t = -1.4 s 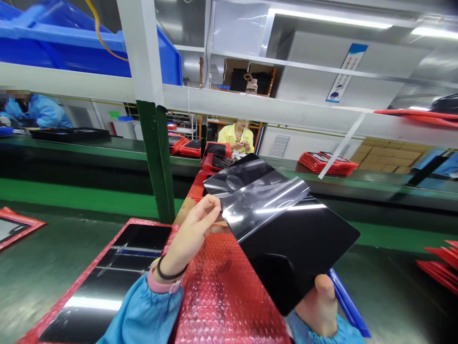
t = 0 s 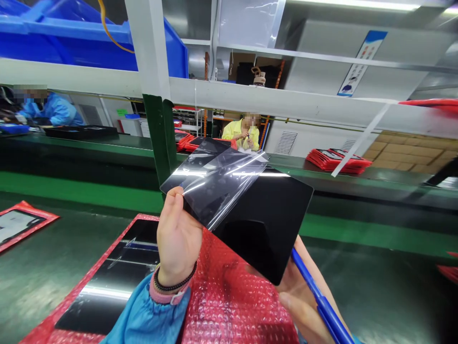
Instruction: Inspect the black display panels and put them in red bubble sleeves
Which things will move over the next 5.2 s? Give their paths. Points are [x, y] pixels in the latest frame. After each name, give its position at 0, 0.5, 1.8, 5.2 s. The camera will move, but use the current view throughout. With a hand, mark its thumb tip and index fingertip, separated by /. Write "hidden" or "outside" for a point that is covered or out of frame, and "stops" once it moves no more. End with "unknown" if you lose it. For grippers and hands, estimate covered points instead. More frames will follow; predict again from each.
black display panel: [240, 203] [242, 209] [230, 246] [269, 260]
blue pen: [322, 301] [325, 308] hidden [327, 245]
left hand: [180, 192]/[185, 188] [180, 192]/[183, 189] [181, 196]/[184, 202] outside/[229, 209]
right hand: [286, 291]/[290, 232] [292, 292]/[292, 243] unknown

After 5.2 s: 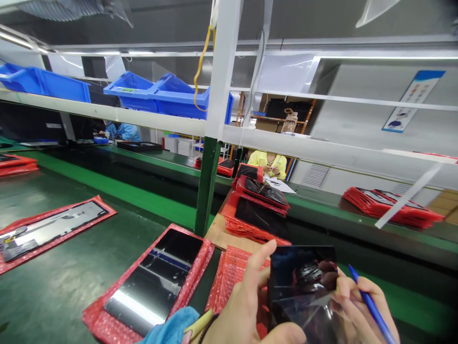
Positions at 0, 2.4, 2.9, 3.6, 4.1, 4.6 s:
black display panel: [304, 301] [284, 271] [285, 298] [286, 325] [254, 330] [260, 335]
blue pen: [371, 306] hidden hidden [365, 342] [299, 315] [312, 325]
red bubble sleeve: [233, 282] [233, 282] [233, 282] [233, 282] [233, 282] [254, 335]
left hand: outside/[268, 240] [261, 261]/[282, 263] unknown

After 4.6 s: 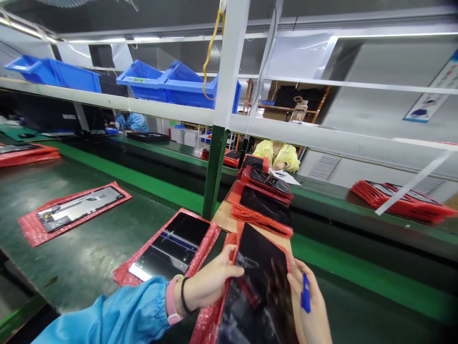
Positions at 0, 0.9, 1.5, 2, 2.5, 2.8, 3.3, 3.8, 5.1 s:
black display panel: [259, 291] [170, 252] [178, 246] stops
black display panel: hidden [262, 304] [262, 304] [260, 307] [261, 301] [260, 303] [260, 302] [282, 256] [275, 240]
blue pen: [306, 292] [315, 305] outside [320, 337] [330, 339] [331, 343] [333, 340] outside [380, 303]
red bubble sleeve: [254, 289] [168, 259] [176, 251] stops
left hand: [245, 274]/[246, 250] [168, 231]/[170, 220] [231, 276]/[235, 266] [238, 271]/[238, 256] [260, 279]/[261, 272] [257, 285]/[258, 267] [256, 286]/[258, 264] [269, 234]/[269, 221] [265, 216]/[266, 205]
right hand: [294, 272]/[295, 263] [312, 294]/[303, 278] [330, 297]/[313, 320] [279, 302]/[291, 328] [293, 300]/[301, 329] [292, 307]/[307, 339] [296, 306]/[312, 338] [365, 267]/[346, 267] [319, 261]/[319, 248]

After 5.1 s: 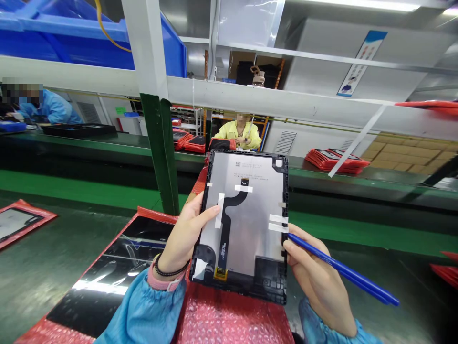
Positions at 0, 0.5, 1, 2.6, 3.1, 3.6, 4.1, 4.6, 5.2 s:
black display panel: [243, 225] [249, 230] [244, 232] [240, 208] [268, 232] [284, 227] [256, 220] [231, 199] [236, 204]
blue pen: [342, 269] [349, 274] [359, 272] [338, 269] [340, 273] [341, 277] [343, 282] [295, 284] [315, 292]
left hand: [224, 205]/[226, 190] [227, 210]/[229, 191] [226, 207]/[227, 189] [225, 213]/[229, 212] [240, 239]/[267, 236] [236, 223]/[239, 228] [192, 193]/[196, 192] [168, 211]/[175, 210] [172, 191]/[175, 191]
right hand: [285, 240]/[284, 224] [283, 234]/[283, 242] [289, 235]/[288, 251] [299, 216]/[286, 216] unknown

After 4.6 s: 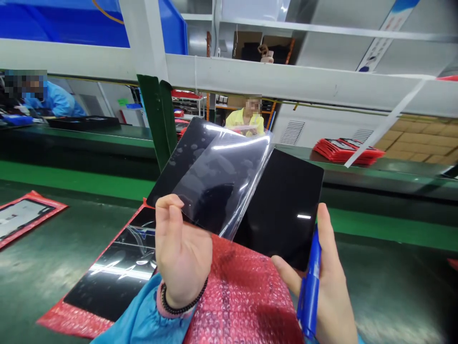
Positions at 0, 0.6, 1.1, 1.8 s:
black display panel: [240, 191] [245, 197] [246, 204] [225, 215]
blue pen: [311, 282] [339, 295] [355, 306] [365, 319]
left hand: [172, 204]/[180, 203] [176, 182]/[179, 182] [178, 184]/[181, 183] [169, 183]/[167, 194]
right hand: [273, 251]/[320, 206] [295, 271]/[309, 202] [292, 250]/[299, 211] [295, 260]/[283, 269]

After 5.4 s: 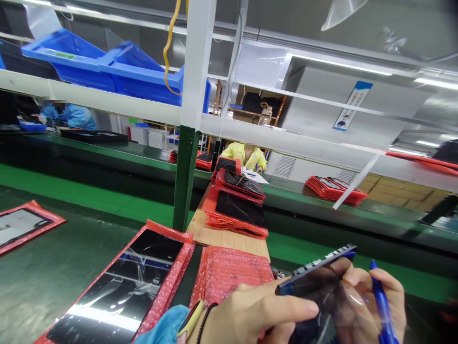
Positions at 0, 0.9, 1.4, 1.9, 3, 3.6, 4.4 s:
black display panel: [322, 306] [297, 300] [286, 295] [282, 305] [294, 299] [293, 306] [249, 337]
blue pen: hidden [371, 306] [364, 292] [358, 282] [368, 309] [372, 311] [299, 307]
left hand: [289, 325]/[314, 294] [281, 309]/[278, 244] [257, 244]/[260, 220] [255, 240]/[253, 214] [256, 260]/[270, 228] [289, 302]/[263, 222] [226, 264]/[221, 266]

